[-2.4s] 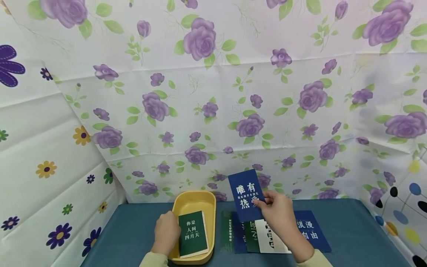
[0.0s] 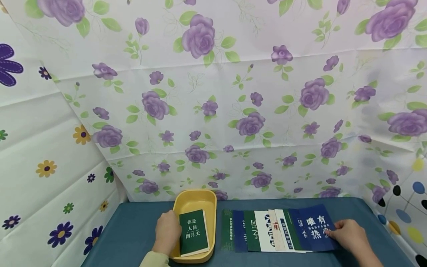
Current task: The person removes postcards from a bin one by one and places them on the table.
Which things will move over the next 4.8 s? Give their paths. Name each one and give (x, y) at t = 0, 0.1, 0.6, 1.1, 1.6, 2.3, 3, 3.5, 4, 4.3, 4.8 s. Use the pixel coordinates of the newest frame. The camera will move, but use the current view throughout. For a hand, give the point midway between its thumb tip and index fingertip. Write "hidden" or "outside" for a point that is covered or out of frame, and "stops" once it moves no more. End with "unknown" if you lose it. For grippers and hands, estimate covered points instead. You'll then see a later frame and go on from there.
dark green postcard with white characters: (193, 232) (193, 232) (193, 232) (193, 232) (193, 232) (193, 232) (193, 232) (186, 229) (188, 223) stops

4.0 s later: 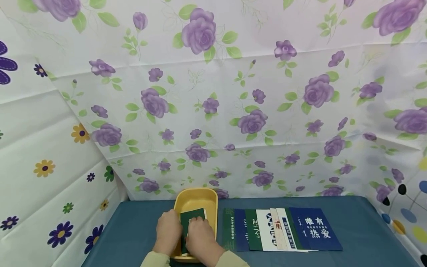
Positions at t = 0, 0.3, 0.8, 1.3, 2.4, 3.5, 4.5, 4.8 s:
dark green postcard with white characters: (189, 222) (190, 222) (190, 222) (189, 224) (191, 229) (193, 220) (214, 206) (227, 202)
right hand: (188, 228) (191, 229) (192, 232) (195, 230) (197, 223) (198, 211) (220, 201) (231, 198)

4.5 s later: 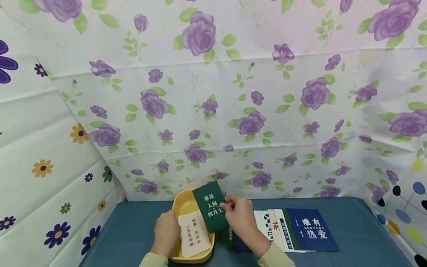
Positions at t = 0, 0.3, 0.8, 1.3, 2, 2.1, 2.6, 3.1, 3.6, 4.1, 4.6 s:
dark green postcard with white characters: (212, 207) (225, 203) (237, 200) (255, 198) (275, 203) (280, 203) (316, 205) (329, 223) (326, 226) (323, 228) (321, 229)
right hand: (218, 201) (230, 199) (244, 195) (261, 194) (282, 199) (286, 199) (325, 202) (336, 217) (329, 221) (329, 227) (326, 228)

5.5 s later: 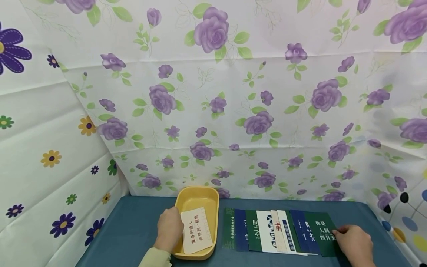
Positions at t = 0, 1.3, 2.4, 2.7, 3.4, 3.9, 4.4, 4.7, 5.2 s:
cream postcard with two lines of red text: (197, 230) (197, 230) (191, 229) (188, 222) stops
right hand: (328, 231) (270, 196) (195, 215) (190, 221) (191, 229) (191, 231) (192, 231) (194, 225) (199, 218)

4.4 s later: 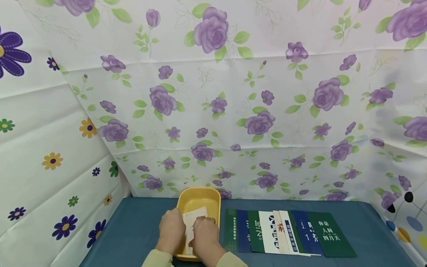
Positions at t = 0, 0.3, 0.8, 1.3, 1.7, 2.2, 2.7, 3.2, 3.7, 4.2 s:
cream postcard with two lines of red text: (190, 224) (190, 224) (192, 224) (197, 224) (201, 222) (208, 213) (220, 205) (236, 202) (251, 201) (268, 200)
right hand: (194, 232) (196, 226) (200, 219) (202, 223) (205, 219) (212, 208) (224, 201) (240, 199) (256, 198) (273, 197)

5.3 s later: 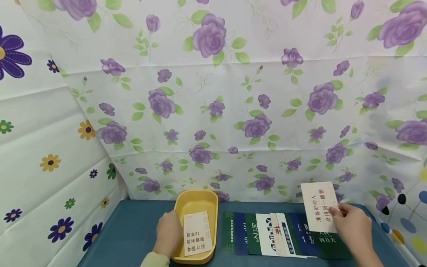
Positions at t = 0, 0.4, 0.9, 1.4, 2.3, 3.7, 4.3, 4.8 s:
cream postcard with two lines of red text: (321, 207) (335, 222) (336, 229) (334, 232) stops
cream postcard with three lines of red text: (198, 233) (198, 233) (198, 233) (198, 233) (198, 233) (198, 233) (190, 225) (191, 223)
right hand: (329, 204) (344, 216) (342, 226) (341, 231) (335, 223) (209, 207) (189, 222) (194, 225)

